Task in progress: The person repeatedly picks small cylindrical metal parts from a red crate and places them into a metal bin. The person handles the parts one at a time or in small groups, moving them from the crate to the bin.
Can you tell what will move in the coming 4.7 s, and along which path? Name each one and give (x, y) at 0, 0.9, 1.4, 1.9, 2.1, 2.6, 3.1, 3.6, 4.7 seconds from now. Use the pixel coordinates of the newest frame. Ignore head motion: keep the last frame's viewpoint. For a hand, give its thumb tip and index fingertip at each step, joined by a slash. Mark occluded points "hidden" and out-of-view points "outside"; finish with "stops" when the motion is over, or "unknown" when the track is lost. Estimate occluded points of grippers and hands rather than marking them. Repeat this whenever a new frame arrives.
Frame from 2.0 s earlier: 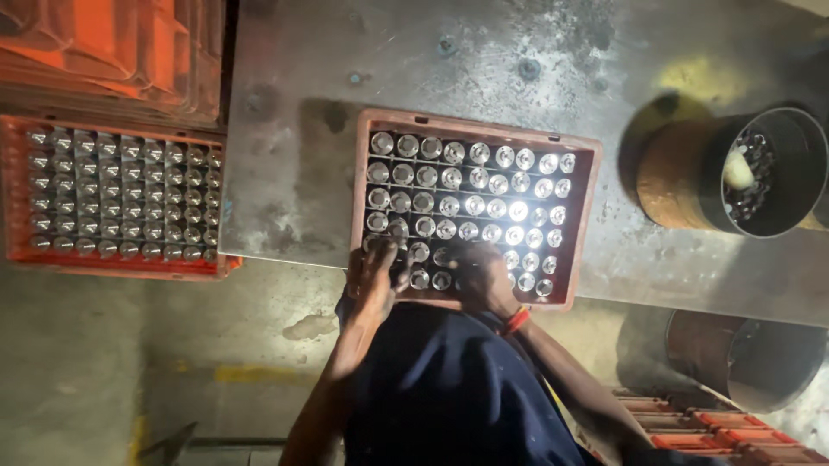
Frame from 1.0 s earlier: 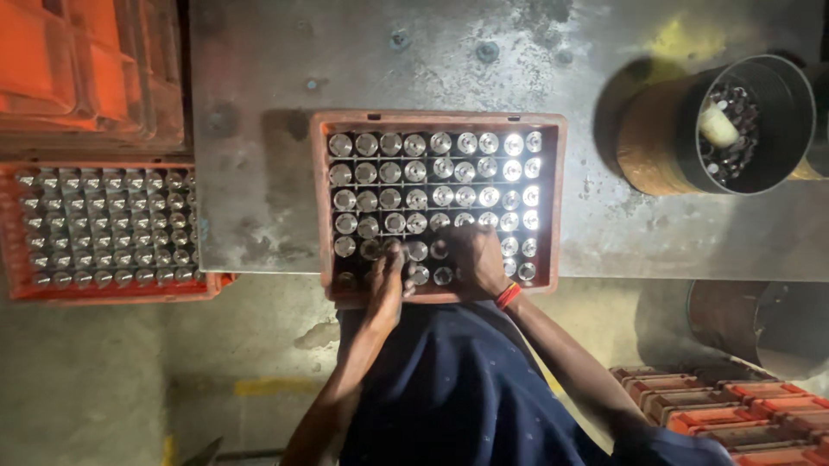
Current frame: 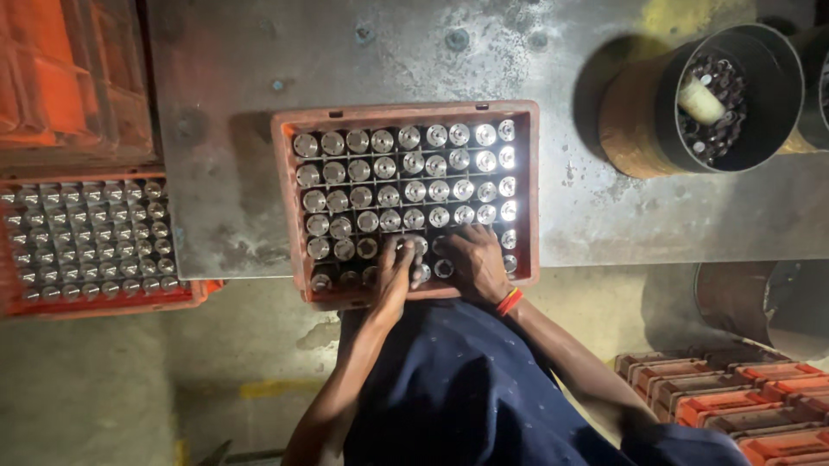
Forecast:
handful of small dark metal parts: (412, 265) (430, 258) (434, 261) (419, 263) (429, 270) (433, 262) (464, 244) (405, 262) (351, 253)
left hand: (410, 243)/(418, 244) (438, 247)/(442, 236) (442, 249)/(446, 251) (421, 249)/(421, 245) (427, 252)/(431, 247) (433, 249)/(430, 242) (457, 215)/(476, 208) (394, 231)/(406, 246) (339, 235)/(348, 233)
right hand: (445, 256)/(441, 244) (462, 245)/(458, 235) (493, 249)/(482, 233) (677, 115)/(682, 101) (651, 123)/(647, 86) (702, 84)/(692, 87) (464, 223)/(464, 214) (513, 236)/(517, 231) (412, 218)/(409, 210)

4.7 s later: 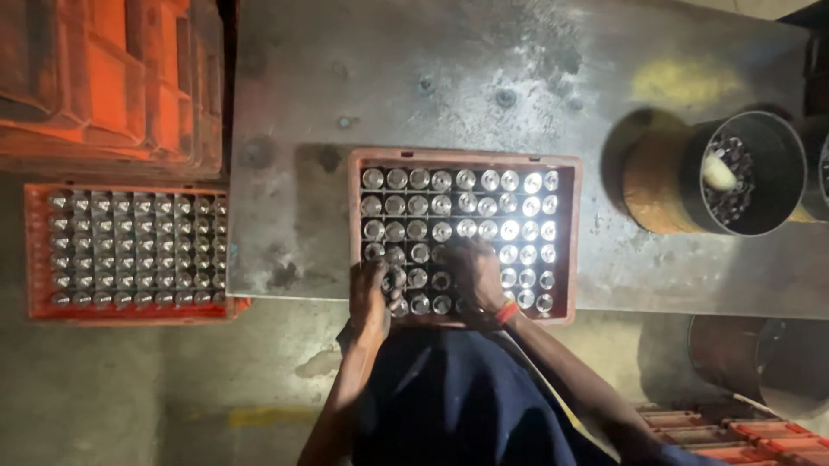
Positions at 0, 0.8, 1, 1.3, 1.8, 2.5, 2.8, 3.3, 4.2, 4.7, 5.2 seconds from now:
handful of small dark metal parts: (390, 282) (405, 276) (408, 273) (416, 266) (404, 267) (400, 267) (429, 271) (421, 288) (422, 273) (431, 263) (427, 270)
left hand: (381, 265)/(388, 264) (398, 255)/(407, 261) (404, 250)/(405, 249) (409, 244)/(411, 242) (396, 242)/(405, 248) (392, 240)/(401, 241) (424, 251)/(421, 245) (416, 261)/(424, 264) (416, 250)/(426, 254) (431, 250)/(435, 240) (421, 249)/(432, 249)
right hand: (449, 254)/(447, 246) (442, 225)/(439, 217) (442, 226)/(439, 218) (430, 250)/(429, 241) (439, 202)/(443, 192) (440, 174)/(443, 165) (437, 256)/(432, 244) (466, 252)/(464, 248) (460, 230)/(459, 224) (456, 241)/(451, 226) (458, 198)/(459, 190)

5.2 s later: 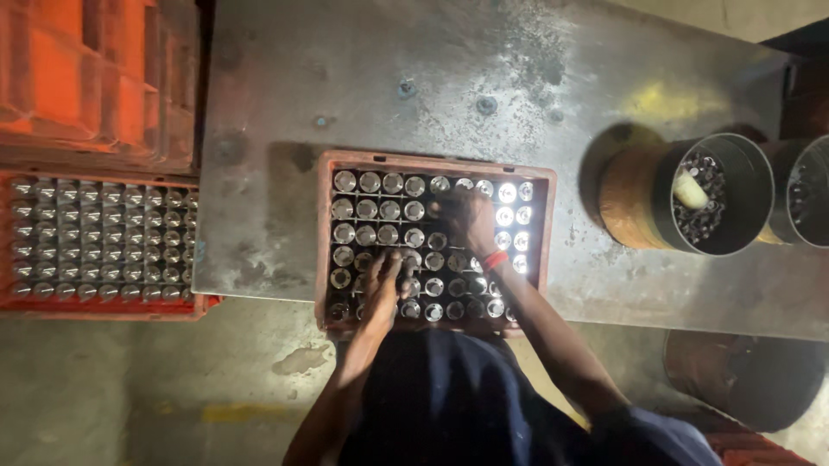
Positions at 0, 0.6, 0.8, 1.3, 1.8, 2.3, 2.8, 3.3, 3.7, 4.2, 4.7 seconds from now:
handful of small dark metal parts: (402, 274) (400, 264) (398, 273) (423, 294) (415, 297) (417, 306) (432, 303) (458, 288) (409, 303) (408, 283) (408, 282)
left hand: (396, 253)/(407, 253) (402, 252)/(404, 238) (396, 251)/(402, 249) (423, 273)/(430, 268) (418, 276)/(422, 275) (415, 279)/(419, 277) (432, 280)/(435, 278) (437, 276)/(461, 269) (403, 274)/(416, 278) (406, 259)/(416, 256) (400, 262)/(410, 265)
right hand: (435, 203)/(436, 195) (442, 190)/(444, 182) (441, 181)/(443, 165) (454, 276)/(453, 265) (455, 261)/(460, 256) (643, 204)/(648, 186) (667, 186)/(668, 185) (462, 273)/(463, 270) (459, 254)/(468, 243) (458, 234)/(455, 226) (458, 209)/(453, 202)

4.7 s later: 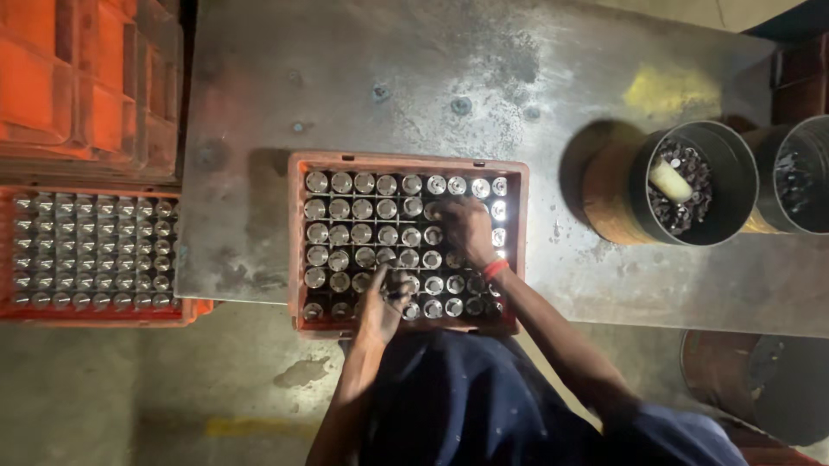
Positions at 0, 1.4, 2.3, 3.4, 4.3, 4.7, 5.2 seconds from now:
handful of small dark metal parts: (394, 285) (366, 299) (392, 308) (419, 275) (428, 261) (408, 267) (432, 264)
left hand: (385, 265)/(396, 267) (345, 288)/(358, 292) (376, 290)/(386, 286) (419, 257)/(426, 249) (426, 244)/(432, 238) (398, 245)/(412, 245) (432, 244)/(444, 243)
right hand: (439, 209)/(433, 202) (470, 270)/(467, 257) (466, 256)/(466, 245) (449, 240)/(447, 230) (433, 249)/(424, 236) (430, 180)/(435, 173) (437, 251)/(430, 235)

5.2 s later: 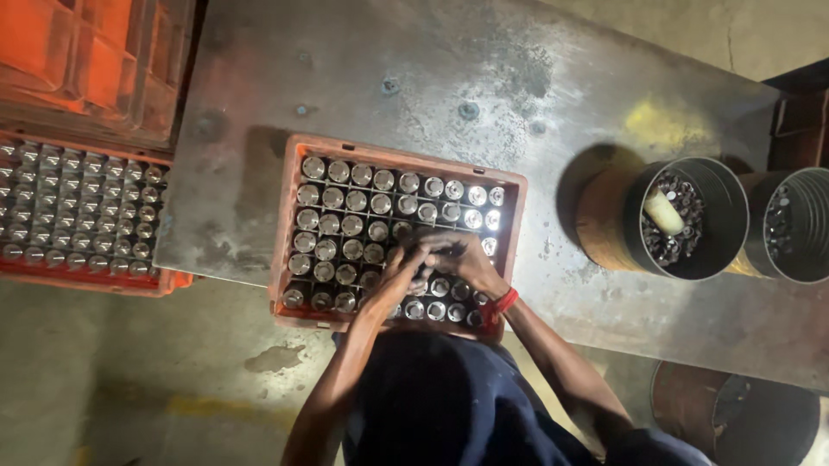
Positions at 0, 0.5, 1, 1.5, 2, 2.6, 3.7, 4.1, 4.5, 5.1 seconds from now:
handful of small dark metal parts: (421, 265) (414, 264) (397, 272) (420, 283) (426, 285) (417, 280) (437, 274) hidden hidden hidden
left hand: (423, 245)/(436, 246) (411, 242)/(421, 239) (403, 251)/(405, 248) (413, 264)/(425, 263) (428, 277)/(428, 261) (414, 262)/(424, 260) (439, 255)/(442, 245) (392, 240)/(427, 230) (400, 235)/(435, 232) (385, 250)/(417, 243)
right hand: (427, 253)/(422, 236) (431, 245)/(429, 234) (452, 184)/(459, 177) (474, 282)/(474, 269) (459, 269)/(459, 253) (478, 256)/(487, 247) (454, 257)/(453, 245) (467, 218)/(465, 211) (441, 257)/(442, 246) (494, 185)/(498, 178)

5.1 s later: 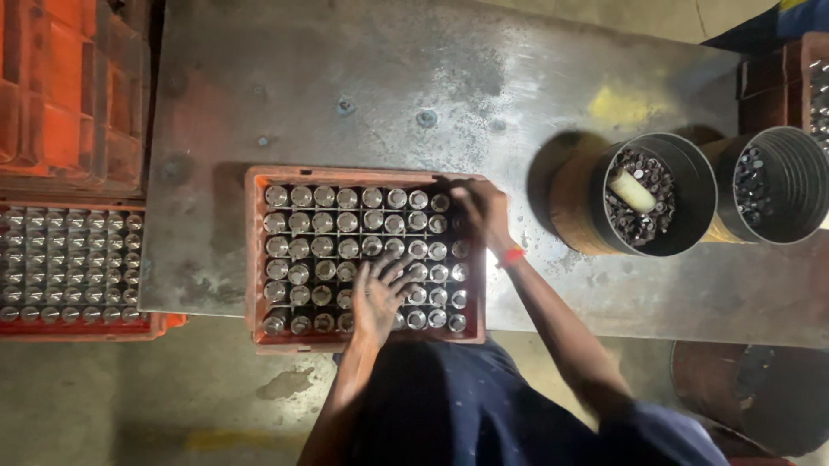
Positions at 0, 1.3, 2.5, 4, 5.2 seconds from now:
handful of small dark metal parts: hidden (434, 296) (399, 297) (398, 288) (433, 282)
left hand: (362, 265)/(395, 254) (432, 268)/(454, 266) (399, 269)/(406, 278) (390, 267)/(400, 267) (423, 272)/(437, 273)
right hand: (460, 187)/(464, 179) (445, 276)/(443, 275) (470, 265)/(474, 257) (471, 214)/(469, 199) (458, 252)/(437, 256)

